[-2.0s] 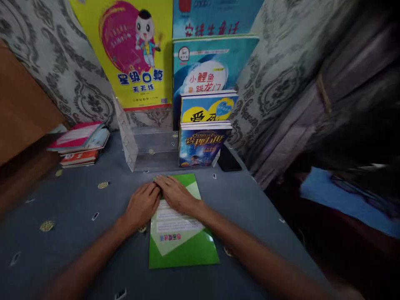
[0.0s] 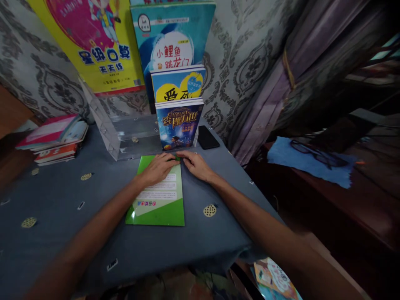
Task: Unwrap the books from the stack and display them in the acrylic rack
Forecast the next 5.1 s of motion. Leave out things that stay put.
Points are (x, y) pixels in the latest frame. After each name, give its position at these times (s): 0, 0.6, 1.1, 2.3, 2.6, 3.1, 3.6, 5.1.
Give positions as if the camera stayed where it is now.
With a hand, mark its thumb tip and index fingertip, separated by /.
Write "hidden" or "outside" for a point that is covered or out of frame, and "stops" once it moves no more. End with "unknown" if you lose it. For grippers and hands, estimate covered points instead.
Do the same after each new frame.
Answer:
green picture puzzle book: (157, 188) (158, 188) (162, 181) (161, 181) (161, 181) (161, 182) (161, 184) (163, 187)
left hand: (172, 166)/(181, 164) (178, 190)/(183, 174) (181, 177)/(181, 162) (177, 209)/(192, 208) (177, 211)/(191, 207) (178, 213)/(187, 209) (149, 224)/(163, 217) (151, 182)/(155, 174)
right hand: (184, 160)/(174, 154) (182, 163)/(171, 156) (183, 162)/(171, 156) (180, 165)/(172, 158) (174, 172)/(172, 161) (180, 187)/(171, 180) (179, 193)/(171, 182) (149, 234)/(140, 216)

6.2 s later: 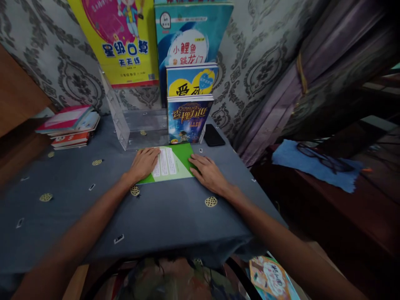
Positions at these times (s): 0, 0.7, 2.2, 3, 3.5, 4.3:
green picture puzzle book: (166, 163) (167, 162) (166, 190) (150, 192) (150, 193) (146, 175)
left hand: (157, 157)/(161, 152) (170, 183)/(170, 169) (153, 163)/(156, 152) (181, 184)/(175, 175) (181, 182)/(180, 170) (171, 184)/(171, 180)
right hand: (191, 168)/(187, 160) (194, 179)/(190, 172) (186, 185)/(180, 189) (192, 160)/(186, 156) (190, 165)/(182, 163) (189, 168)/(180, 165)

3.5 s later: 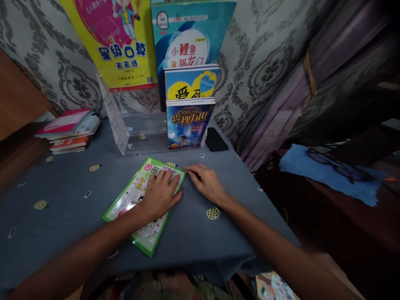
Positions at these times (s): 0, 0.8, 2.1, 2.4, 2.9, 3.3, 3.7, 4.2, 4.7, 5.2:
green picture puzzle book: (147, 202) (142, 182) (142, 182) (140, 181) (140, 189) (153, 187) (158, 180) stops
left hand: (180, 190)/(179, 177) (169, 192)/(169, 188) (174, 184)/(174, 185) (174, 186)/(175, 185) (140, 174)/(141, 168) (145, 174)/(137, 175) (147, 170)/(141, 174) (155, 179)/(152, 180) (181, 210)/(177, 202) (179, 205)/(175, 205)
right hand: (189, 171)/(181, 170) (188, 175)/(179, 172) (188, 176)/(178, 169) (182, 184)/(174, 182) (177, 190)/(175, 185) (168, 161)/(167, 154) (168, 160)/(165, 152) (176, 184)/(170, 179) (187, 196)/(177, 195) (187, 194)/(177, 194)

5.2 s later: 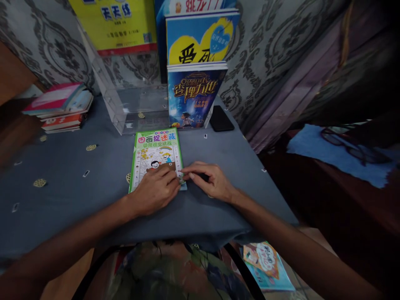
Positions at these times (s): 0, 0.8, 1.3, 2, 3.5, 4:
green picture puzzle book: (157, 160) (158, 161) (157, 161) (155, 146) (151, 167) (151, 161)
left hand: (181, 184)/(176, 185) (145, 149)/(143, 140) (140, 139)/(142, 138) (112, 114)/(137, 115) (173, 175)/(169, 165) (163, 160)/(158, 167)
right hand: (189, 174)/(179, 174) (173, 159)/(169, 150) (167, 150)/(166, 139) (172, 144)/(166, 139) (156, 149)/(151, 152) (167, 152)/(161, 152)

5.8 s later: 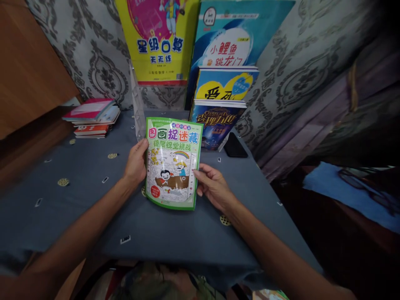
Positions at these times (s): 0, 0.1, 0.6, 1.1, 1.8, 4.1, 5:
green picture puzzle book: (173, 163) (173, 162) (177, 153) (178, 151) (174, 150) (173, 152) (164, 138)
left hand: (151, 139)/(155, 140) (151, 139)/(155, 140) (149, 134)/(160, 131) (166, 161)/(171, 152) (167, 159)/(171, 149) (165, 157)/(170, 151) (158, 150)/(158, 142)
right hand: (192, 171)/(187, 167) (193, 170)/(188, 166) (200, 165)/(194, 161) (198, 166)/(191, 165) (195, 170)/(191, 161) unknown

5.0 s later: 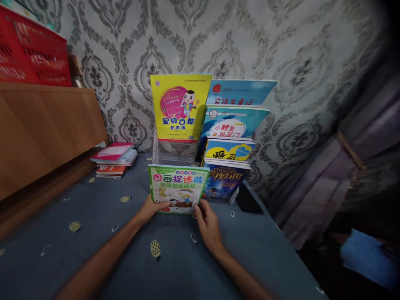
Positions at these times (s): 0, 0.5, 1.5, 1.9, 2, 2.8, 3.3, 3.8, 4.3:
green picture puzzle book: (177, 189) (178, 190) (173, 189) (173, 191) (173, 194) (163, 231) (162, 230) (164, 233) (161, 237)
left hand: (172, 201)/(171, 191) (170, 203)/(170, 192) (150, 182)/(159, 182) (155, 186)/(154, 187) (157, 187)/(154, 188) (180, 225)/(175, 218) (193, 237)/(188, 238) (195, 238)/(189, 241) (160, 220)/(160, 212)
right hand: (194, 203)/(191, 203) (193, 207)/(191, 209) (192, 207)/(188, 209) (188, 210)/(188, 217) (189, 211)/(189, 220) (202, 216)/(198, 213) (202, 215)/(196, 210) (202, 217)/(194, 216) (193, 231)/(189, 232)

